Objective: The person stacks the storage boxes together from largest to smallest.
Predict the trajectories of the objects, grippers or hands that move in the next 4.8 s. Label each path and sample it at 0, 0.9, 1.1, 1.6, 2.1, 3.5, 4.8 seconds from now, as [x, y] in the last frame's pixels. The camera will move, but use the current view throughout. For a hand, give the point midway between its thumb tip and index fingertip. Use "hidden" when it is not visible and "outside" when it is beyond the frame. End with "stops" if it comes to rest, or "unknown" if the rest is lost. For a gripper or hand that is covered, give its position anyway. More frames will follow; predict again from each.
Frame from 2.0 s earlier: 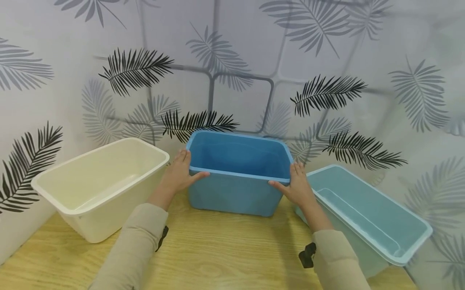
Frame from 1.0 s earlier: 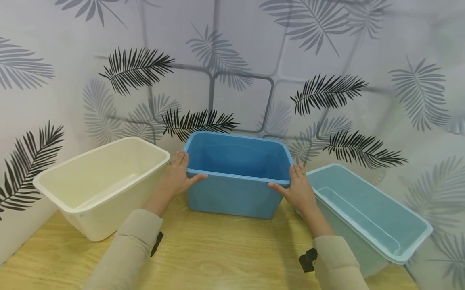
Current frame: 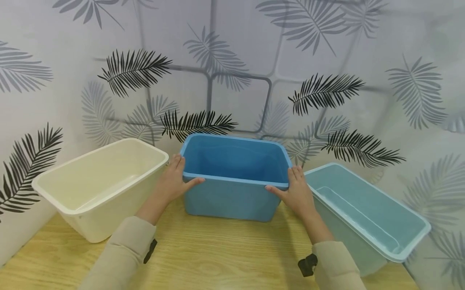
dark blue plastic storage box: [234, 178] [233, 179] [233, 180] [232, 181] [232, 183] [231, 187] [230, 192]

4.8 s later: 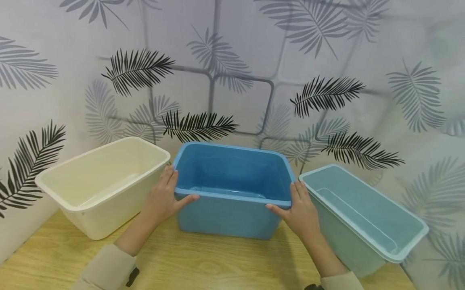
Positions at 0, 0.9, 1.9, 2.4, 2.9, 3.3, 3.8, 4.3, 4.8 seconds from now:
dark blue plastic storage box: [232, 192] [232, 196] [230, 200] [230, 202] [230, 204] [230, 205] [229, 207] stops
left hand: [192, 181] [192, 186] [190, 190] [188, 193] [188, 195] [188, 197] [187, 199] stops
right hand: [277, 190] [279, 195] [279, 199] [279, 202] [280, 204] [280, 206] stops

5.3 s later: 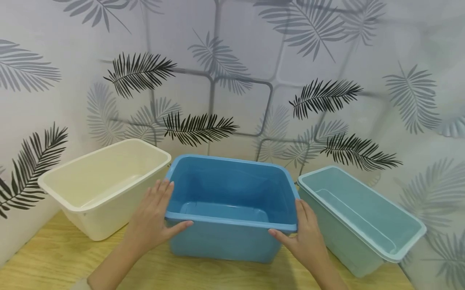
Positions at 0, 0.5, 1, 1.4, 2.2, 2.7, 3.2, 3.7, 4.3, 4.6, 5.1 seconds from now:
left hand: [186, 197] [208, 204] [236, 209] [259, 216] [303, 226] [334, 242] [332, 242] [331, 229] [328, 226] stops
right hand: [281, 208] [285, 209] [305, 213] [322, 219] [341, 225] [347, 227] [348, 228] [339, 227] stops

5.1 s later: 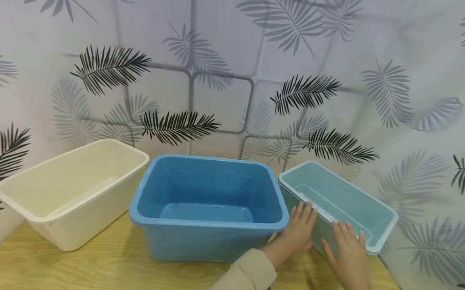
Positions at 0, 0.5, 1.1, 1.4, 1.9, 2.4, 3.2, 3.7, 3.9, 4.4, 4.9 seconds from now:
left hand: [310, 220] [310, 222] [312, 222] [310, 218] [310, 218] [312, 223] [309, 224] [315, 231] [316, 234] [312, 221] [301, 227]
right hand: [321, 225] [323, 226] [326, 227] [329, 229] [333, 231] [339, 232] [348, 228] [353, 228] [355, 227] [356, 223] [357, 232]

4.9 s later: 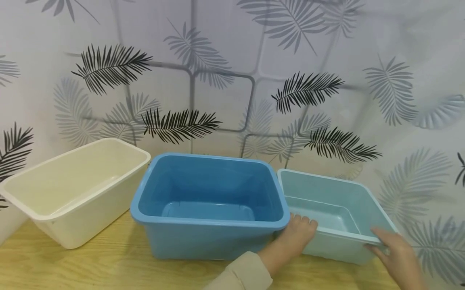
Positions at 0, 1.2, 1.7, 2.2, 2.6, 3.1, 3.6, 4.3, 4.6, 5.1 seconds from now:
light teal plastic storage box: [331, 217] [342, 218] [349, 212] [355, 203] [360, 197] [364, 185] [365, 177] [357, 170] [347, 167] [326, 162]
left hand: [302, 226] [311, 223] [316, 217] [319, 206] [318, 199] [327, 185] [325, 177] [317, 172] [305, 168] [285, 165]
right hand: [359, 231] [382, 236] [389, 231] [397, 222] [403, 214] [404, 198] [410, 191] [393, 183] [393, 181] [374, 177]

